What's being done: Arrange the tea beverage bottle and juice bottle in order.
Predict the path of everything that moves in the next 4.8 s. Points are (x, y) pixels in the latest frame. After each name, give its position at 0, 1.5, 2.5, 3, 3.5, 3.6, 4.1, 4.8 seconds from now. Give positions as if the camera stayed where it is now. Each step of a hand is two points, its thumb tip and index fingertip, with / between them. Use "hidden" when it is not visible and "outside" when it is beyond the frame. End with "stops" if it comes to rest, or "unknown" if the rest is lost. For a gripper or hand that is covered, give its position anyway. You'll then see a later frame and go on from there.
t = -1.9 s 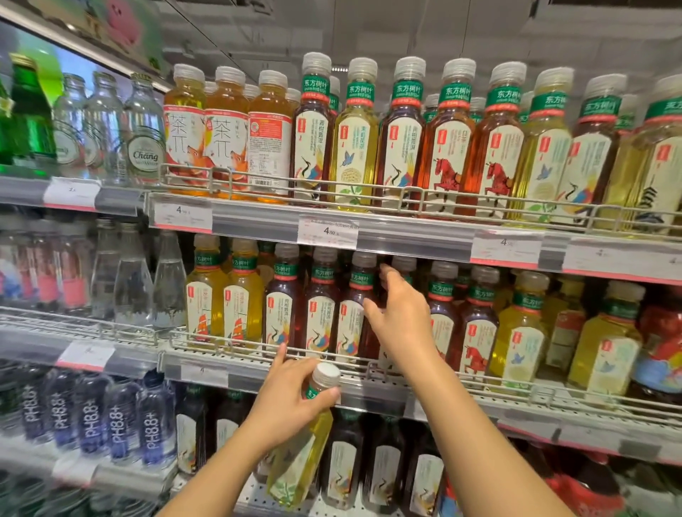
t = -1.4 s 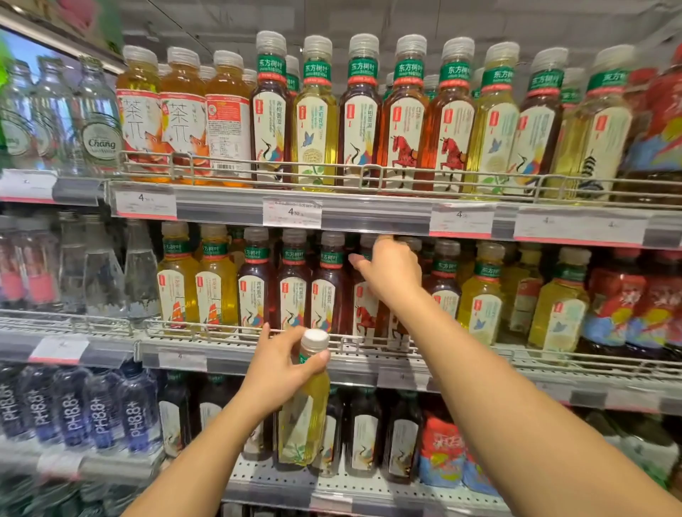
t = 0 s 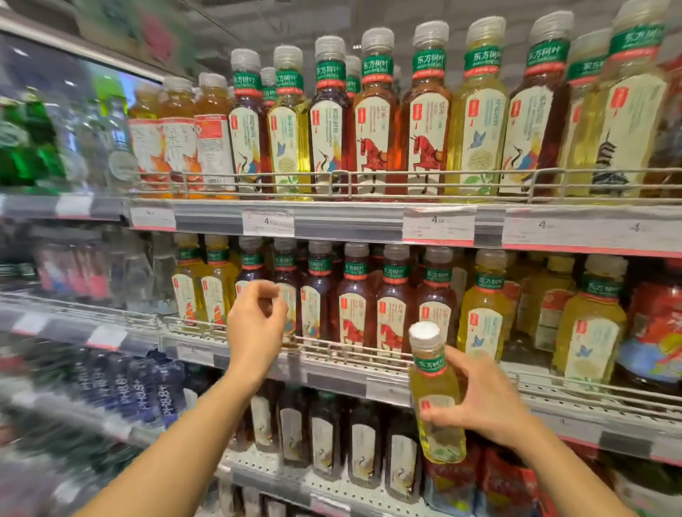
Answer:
yellow jasmine tea bottle with blue bird label: (436, 397) (434, 395) (572, 344) (542, 329) (538, 324) (538, 323) (538, 330) (538, 330)
left hand: (281, 299)/(281, 294) (295, 263)/(271, 280) (456, 304)/(461, 280) (499, 284)/(476, 284) (497, 287)/(478, 282) (501, 286)/(479, 281) (507, 286)/(487, 289) (511, 285)/(494, 293)
right hand: (417, 416)/(422, 361) (415, 415)/(420, 359) (550, 354)/(588, 317) (523, 343)/(560, 298) (524, 326)/(562, 308) (534, 324)/(562, 296) (596, 298)/(628, 279) (606, 290)/(624, 294)

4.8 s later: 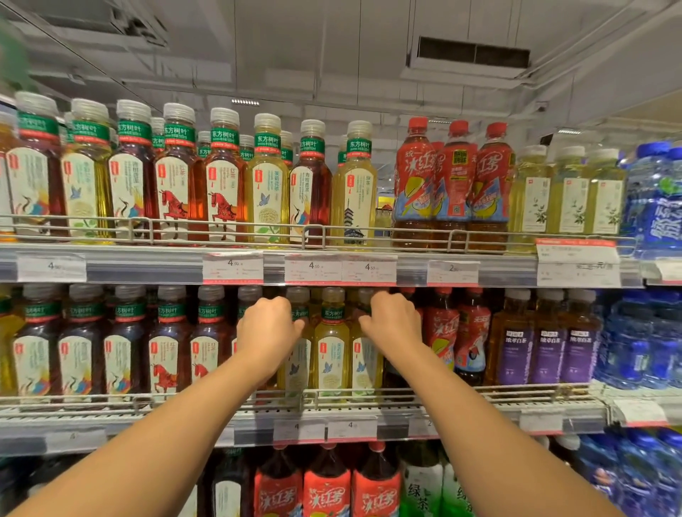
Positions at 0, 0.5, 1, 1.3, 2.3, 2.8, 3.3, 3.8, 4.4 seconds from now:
dark tea bottle with crane label: (310, 187) (310, 187) (310, 187) (310, 187) (309, 186) (299, 123) (259, 194) (282, 210) (96, 165)
yellow jasmine tea bottle with blue bird label: (88, 174) (88, 174) (88, 174) (88, 174) (88, 174) (88, 174) (92, 183) (75, 175) outside
left hand: (302, 315)/(287, 323) (303, 331)/(287, 303) (222, 293)/(226, 270) (177, 299)/(187, 260) (182, 304)/(191, 262) (102, 162)/(92, 123) (117, 126)/(73, 109) (103, 130)/(71, 135) (4, 175)/outside
right hand: (367, 313)/(376, 315) (358, 326)/(371, 303) (316, 298)/(318, 275) (293, 250)/(298, 230) (288, 144)/(311, 134) (280, 53)/(316, 39) (232, 113)/(260, 98) (256, 127)/(283, 113) (53, 77)/(113, 77)

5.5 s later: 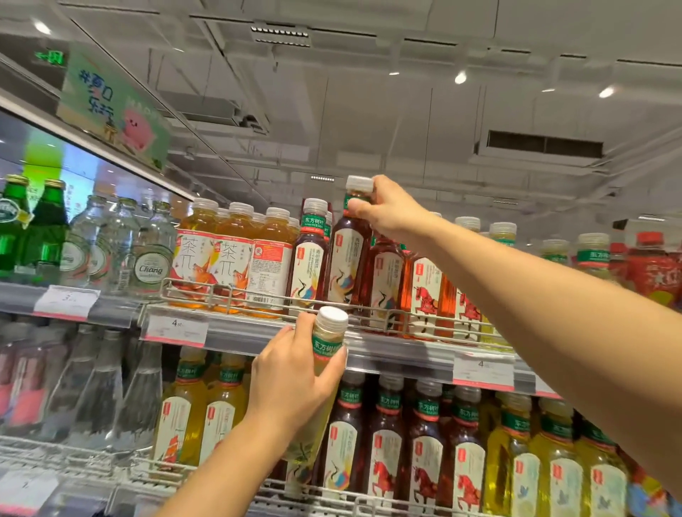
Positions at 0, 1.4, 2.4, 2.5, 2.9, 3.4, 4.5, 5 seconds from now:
dark tea bottle with crane label: (348, 247) (344, 266) stops
yellow jasmine tea bottle with blue bird label: (313, 403) (402, 393) (609, 276) (585, 282) (551, 293) stops
green tea bottle with pagoda label: (593, 272) (593, 272) (593, 272) (593, 272) (593, 272) (593, 272) (606, 301) (598, 301)
left hand: (343, 348)/(320, 335) (421, 353)/(396, 332) (545, 419)/(523, 388) (534, 422)/(518, 392) (525, 425)/(515, 393) (531, 427)/(520, 399) (577, 281)/(548, 270) (569, 264)/(548, 255)
right hand: (345, 201)/(356, 197) (441, 361)/(440, 322) (588, 273)/(600, 232) (565, 280)/(581, 240) (536, 292)/(558, 268) (596, 268)/(599, 245) (594, 310)/(620, 315) (602, 311)/(610, 307)

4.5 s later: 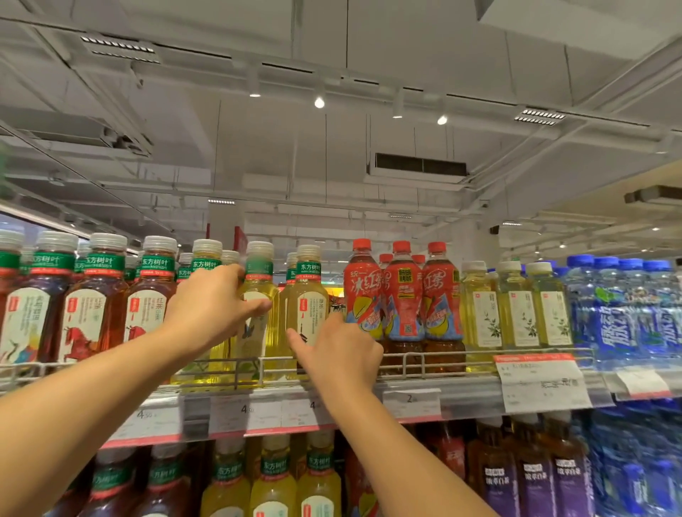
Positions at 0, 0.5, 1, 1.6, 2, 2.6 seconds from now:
green tea bottle with pagoda label: (307, 313) (296, 314) (296, 312) (298, 312) (289, 306) (289, 306)
left hand: (273, 296)/(250, 286) (253, 279)/(243, 271) (227, 272)/(193, 253) (218, 292)/(199, 258) outside/(4, 293) outside
right hand: (292, 325)/(334, 325) (289, 326)/(322, 318) (284, 328)/(316, 329) (285, 328)/(312, 320) (262, 326)/(273, 313) (127, 266)/(181, 241)

